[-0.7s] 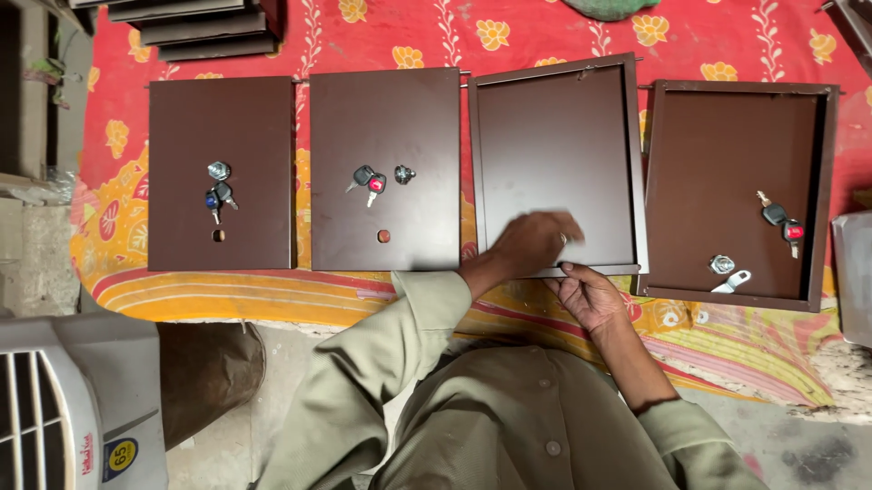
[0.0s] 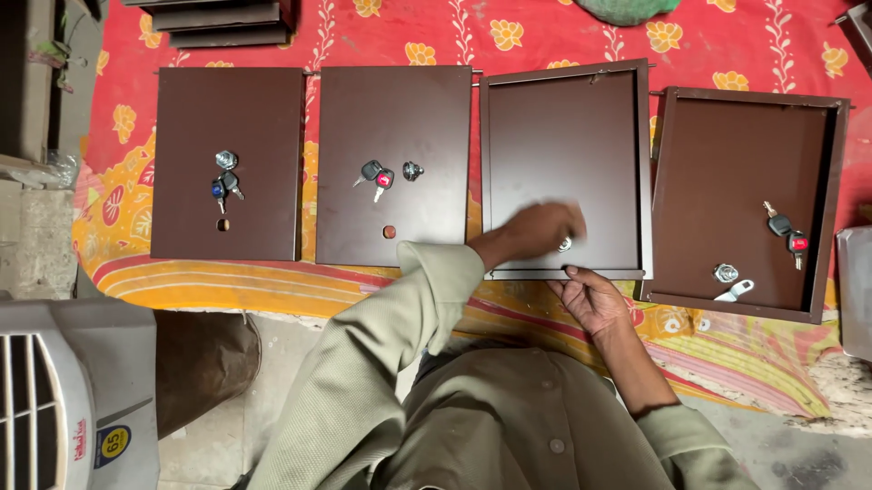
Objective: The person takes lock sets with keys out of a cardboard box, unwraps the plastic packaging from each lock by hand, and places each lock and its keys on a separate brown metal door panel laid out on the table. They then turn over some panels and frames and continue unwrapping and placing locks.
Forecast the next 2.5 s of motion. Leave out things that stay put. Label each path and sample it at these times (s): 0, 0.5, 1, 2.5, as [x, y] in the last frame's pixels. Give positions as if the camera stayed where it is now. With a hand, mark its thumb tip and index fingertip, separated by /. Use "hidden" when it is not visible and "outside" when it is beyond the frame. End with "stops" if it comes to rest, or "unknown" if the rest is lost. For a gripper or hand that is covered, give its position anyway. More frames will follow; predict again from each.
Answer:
left hand: [563, 233]/[576, 236] [572, 257]/[566, 254] [570, 236]/[567, 236] [572, 243]/[569, 237]
right hand: [570, 270]/[567, 250] [575, 267]/[569, 249] [579, 268]/[575, 245] [588, 258]/[581, 248]

